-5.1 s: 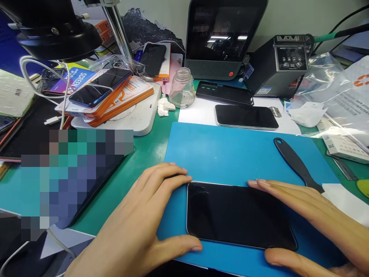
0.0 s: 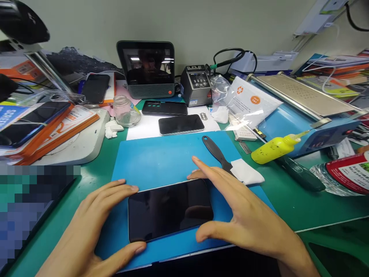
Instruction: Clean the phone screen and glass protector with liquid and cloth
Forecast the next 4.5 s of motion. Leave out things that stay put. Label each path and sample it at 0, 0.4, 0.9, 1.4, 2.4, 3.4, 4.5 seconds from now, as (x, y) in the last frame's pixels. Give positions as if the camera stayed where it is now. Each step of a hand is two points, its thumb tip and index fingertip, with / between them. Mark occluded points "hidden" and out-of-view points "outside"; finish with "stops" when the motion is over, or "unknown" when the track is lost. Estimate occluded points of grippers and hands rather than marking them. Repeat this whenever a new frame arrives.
clear glass screen protector: (171, 209) (171, 208) (151, 216) (167, 209) stops
right hand: (192, 235)/(194, 158) (193, 217)/(187, 169) (134, 262)/(127, 210) (176, 264)/(166, 220) (219, 268)/(210, 223) outside/(197, 213) (187, 234)/(188, 193)

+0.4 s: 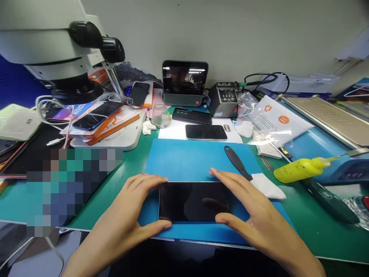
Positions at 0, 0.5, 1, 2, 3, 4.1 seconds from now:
clear glass screen protector: (194, 202) (179, 203) (191, 201) stops
right hand: (213, 213)/(212, 171) (167, 232)/(166, 191) (197, 247)/(193, 207) (233, 263)/(229, 222) (219, 270)/(218, 210) (208, 224)/(210, 192)

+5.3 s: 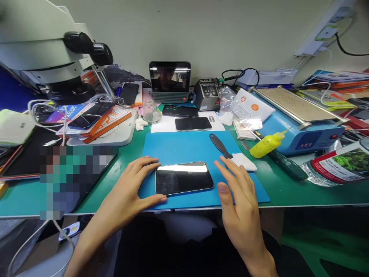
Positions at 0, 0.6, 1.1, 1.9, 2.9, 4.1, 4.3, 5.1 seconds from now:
left hand: (164, 193)/(161, 165) (158, 194)/(162, 166) (156, 193)/(159, 169) (161, 193)/(156, 164) (176, 177)/(174, 181) (169, 167)/(173, 165) (165, 171)/(172, 166) (167, 200)/(169, 181)
right hand: (217, 184)/(213, 162) (166, 224)/(166, 184) (147, 227)/(154, 183) (200, 179)/(205, 162) (202, 172)/(202, 177) (210, 168)/(202, 160) (210, 169)/(201, 161) (209, 170)/(202, 164)

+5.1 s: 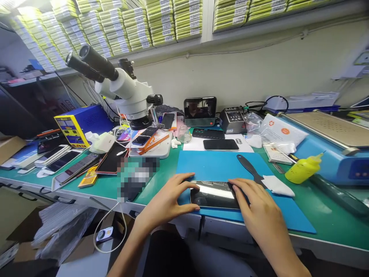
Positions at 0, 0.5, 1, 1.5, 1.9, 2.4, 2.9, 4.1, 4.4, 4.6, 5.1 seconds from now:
clear glass screen protector: (214, 195) (216, 196) (216, 196) (216, 196) (216, 196) (216, 196) (216, 196) (218, 193) (213, 183) (210, 177) (208, 172)
left hand: (198, 208)/(200, 191) (185, 197)/(199, 182) (187, 190)/(195, 179) (187, 191)/(195, 180) (185, 190)/(192, 173) (184, 186)/(189, 172) (183, 188)/(191, 174) (188, 191)/(194, 186) (190, 185)/(192, 185) (193, 180)/(194, 182) (192, 173)/(189, 162)
right hand: (236, 186)/(229, 182) (205, 207)/(197, 199) (199, 203)/(192, 195) (194, 207)/(190, 195) (193, 205)/(190, 195) (185, 208)/(189, 195) (186, 209)/(189, 195) (199, 198)/(194, 194) (212, 192)/(207, 175) (257, 186)/(253, 170) (277, 184)/(268, 174)

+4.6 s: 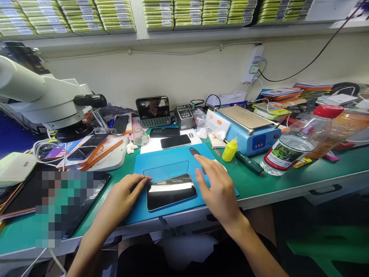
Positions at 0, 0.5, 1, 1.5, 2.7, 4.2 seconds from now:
yellow squeeze bottle: (230, 150) (230, 150) (230, 150) (228, 150) (202, 189) (196, 193)
left hand: (147, 180)/(151, 181) (146, 173)/(144, 162) (149, 177)/(143, 160) (145, 175)/(144, 163) (138, 174)/(145, 173) (138, 174)/(145, 174)
right hand: (198, 171)/(193, 157) (214, 164)/(208, 157) (236, 155)/(249, 142) (223, 151)/(233, 143) (204, 193)/(196, 182) (194, 197)/(187, 186)

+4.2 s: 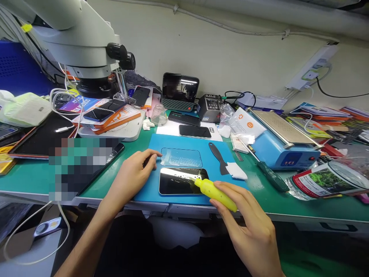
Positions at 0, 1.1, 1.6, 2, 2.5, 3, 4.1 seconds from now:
yellow squeeze bottle: (216, 194) (223, 204) (224, 205) (237, 207) (229, 212) (200, 208) (218, 189)
right hand: (216, 199)/(213, 186) (222, 210)/(219, 196) (222, 211)/(220, 197) (234, 212)/(234, 200) (230, 218)/(229, 205) (205, 214)/(200, 199) (219, 194)/(219, 182)

